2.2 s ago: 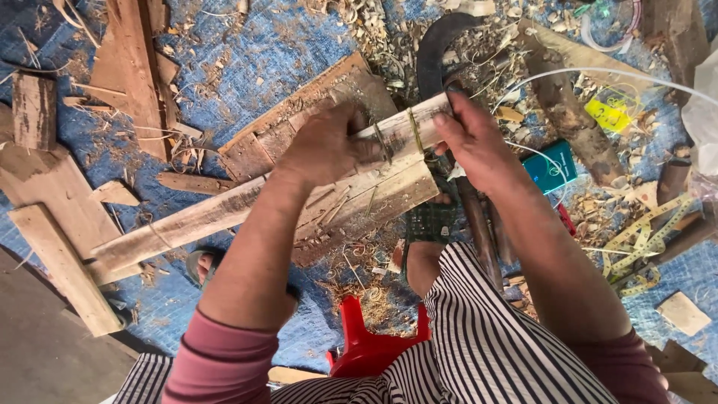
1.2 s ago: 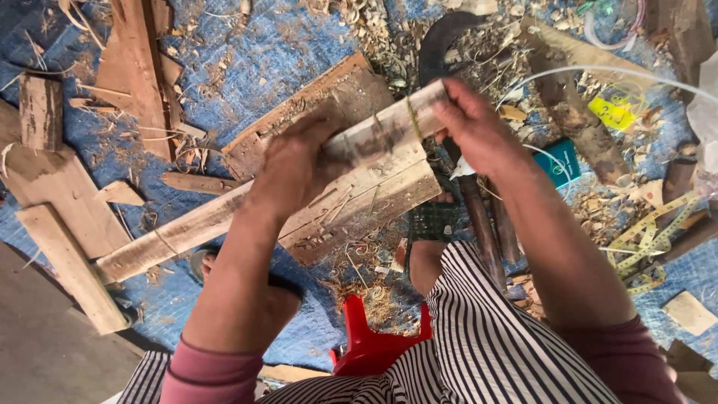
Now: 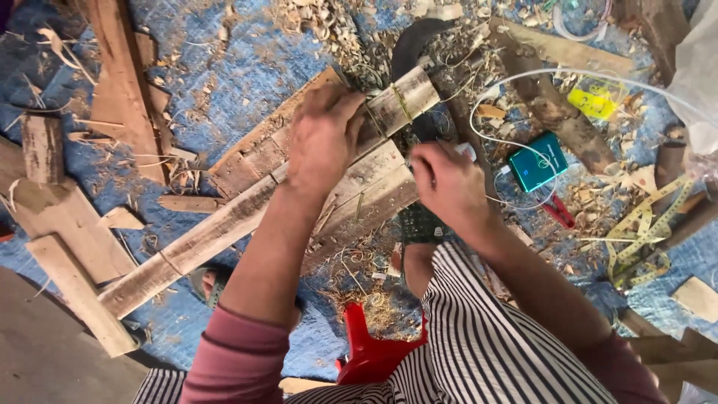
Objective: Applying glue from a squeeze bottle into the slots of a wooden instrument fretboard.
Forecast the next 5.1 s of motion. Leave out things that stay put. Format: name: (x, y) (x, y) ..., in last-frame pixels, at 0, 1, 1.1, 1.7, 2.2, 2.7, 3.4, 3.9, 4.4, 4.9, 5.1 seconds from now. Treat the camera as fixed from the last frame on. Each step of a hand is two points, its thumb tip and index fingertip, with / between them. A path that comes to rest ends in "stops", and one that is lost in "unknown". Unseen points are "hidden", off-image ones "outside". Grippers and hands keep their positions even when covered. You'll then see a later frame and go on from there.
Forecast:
thin bamboo fret strip: (359, 208) (359, 208) (359, 208) (359, 208) (358, 206) (375, 208) (403, 213) (376, 193) (354, 142) stops
left hand: (363, 118)/(365, 99) (371, 101)/(362, 99) (374, 106)/(365, 101) (302, 172)/(295, 149) (366, 223)/(353, 212) (380, 246)/(383, 242) (376, 272)/(388, 252) (370, 188)/(376, 196) (327, 147)/(330, 135) (355, 154)/(345, 130) (350, 157)/(342, 135)
right hand: (410, 161)/(412, 158) (389, 142)/(396, 140) (389, 145)/(396, 142) (467, 200)/(463, 193) (441, 218)/(435, 212) (428, 220)/(419, 207) (423, 204)/(417, 203) (386, 198)/(383, 193) (367, 160)/(372, 161) stops

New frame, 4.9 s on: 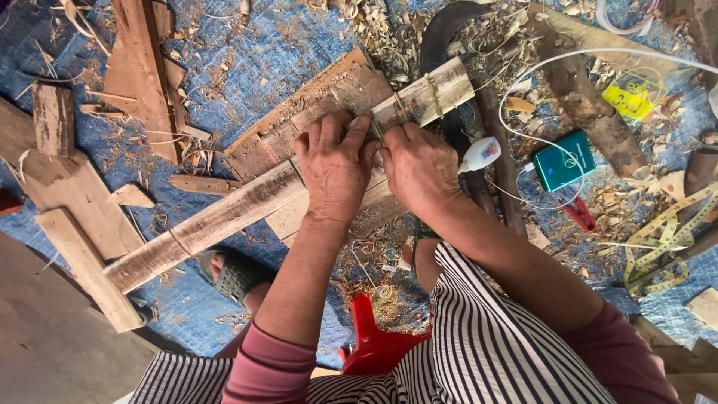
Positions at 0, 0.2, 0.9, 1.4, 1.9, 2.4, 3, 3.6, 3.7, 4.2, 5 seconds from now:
long slotted wooden fretboard: (287, 180) (289, 178) (290, 178) (289, 179) (286, 188) (279, 188) (272, 186) (269, 180) (269, 180) (266, 175) (269, 168)
thin bamboo fret strip: (376, 130) (378, 132) (376, 131) (375, 131) (384, 155) (391, 168) (386, 172) (390, 179) (388, 180) hidden hidden
left hand: (377, 142)/(368, 116) (371, 145)/(365, 121) (384, 146)/(369, 107) (376, 150)/(368, 109) (386, 176)/(380, 143) (389, 192)/(391, 154) (388, 191)/(384, 155) (388, 198)/(381, 160) (385, 198)/(378, 159) (291, 188)/(287, 150) (379, 136)/(376, 125)
right hand: (385, 152)/(392, 149) (390, 155)/(395, 152) (501, 163)/(498, 159) (463, 91)/(462, 70) (480, 145)/(479, 122) (481, 175)/(479, 155) (399, 185)/(398, 158) (396, 196)/(392, 155) (394, 202)/(389, 157) (395, 156)/(379, 132) (390, 142)/(390, 84)

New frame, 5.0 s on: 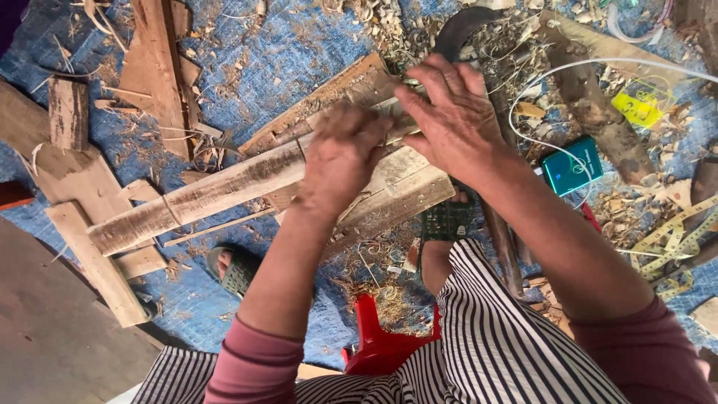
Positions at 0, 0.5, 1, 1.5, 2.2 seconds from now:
left hand: (394, 136)/(391, 124) (404, 144)/(380, 96) stops
right hand: (402, 143)/(403, 85) (399, 149)/(402, 90) (399, 149)/(401, 98) (398, 153)/(394, 99) (397, 149)/(392, 99)

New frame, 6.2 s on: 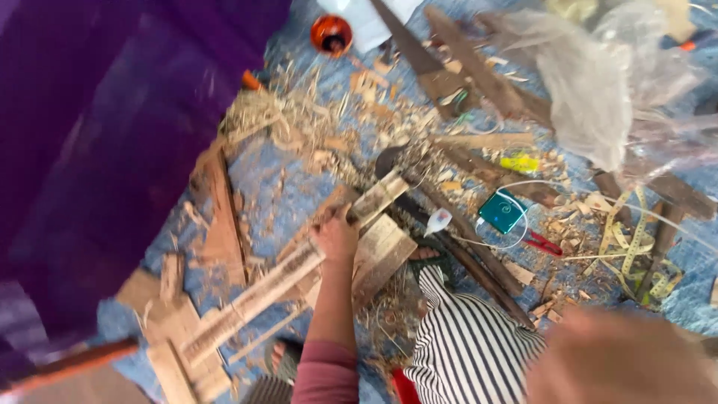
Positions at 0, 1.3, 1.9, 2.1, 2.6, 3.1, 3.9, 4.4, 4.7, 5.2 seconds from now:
left hand: (360, 223)/(349, 206) (364, 230)/(351, 211) (362, 231)/(351, 207) (366, 234)/(351, 207) (363, 231)/(352, 207) (360, 230)/(350, 205) (356, 234)/(355, 219) (360, 238)/(357, 220) (351, 232)/(357, 218) (353, 230)/(357, 216)
right hand: (549, 389)/(522, 382) (369, 222)/(357, 206) (364, 222)/(361, 214) (364, 221)/(360, 213) (369, 226)/(360, 210) (373, 227)/(359, 213) (369, 217)/(353, 206) (456, 241)/(448, 230) (472, 238)/(472, 228) (449, 235)/(439, 217)

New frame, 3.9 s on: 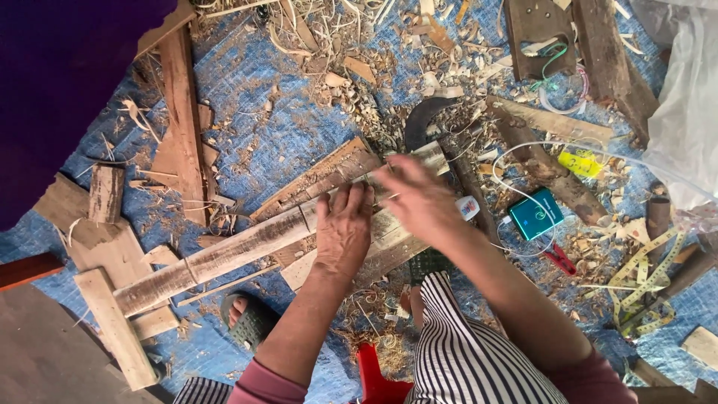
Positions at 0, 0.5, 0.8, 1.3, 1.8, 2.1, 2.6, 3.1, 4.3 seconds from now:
small white glue squeeze bottle: (467, 209) (467, 209) (467, 209) (463, 212) (415, 186) (408, 179) (401, 181) (405, 181) (410, 200)
right hand: (386, 200)/(369, 179) (476, 244)/(471, 229) (491, 238)/(494, 227) (464, 226)/(460, 203) (419, 207)/(417, 172) (417, 192)/(402, 161) (408, 194)/(393, 166) (409, 194)/(395, 165) (414, 215)/(405, 190)

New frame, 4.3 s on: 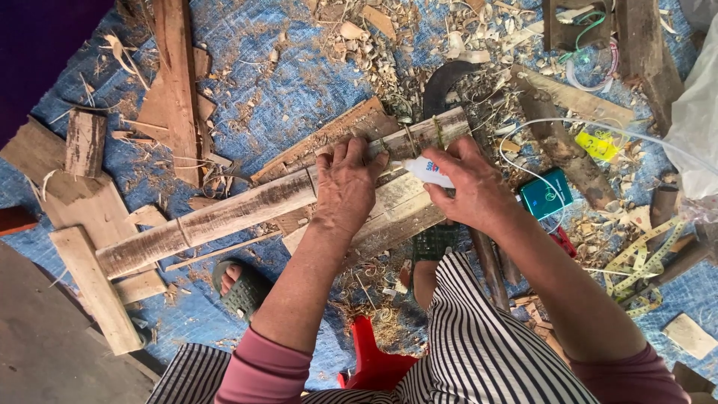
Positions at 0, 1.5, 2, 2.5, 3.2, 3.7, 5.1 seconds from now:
left hand: (371, 174)/(387, 163) (378, 175)/(385, 162) (369, 181)/(366, 146) stops

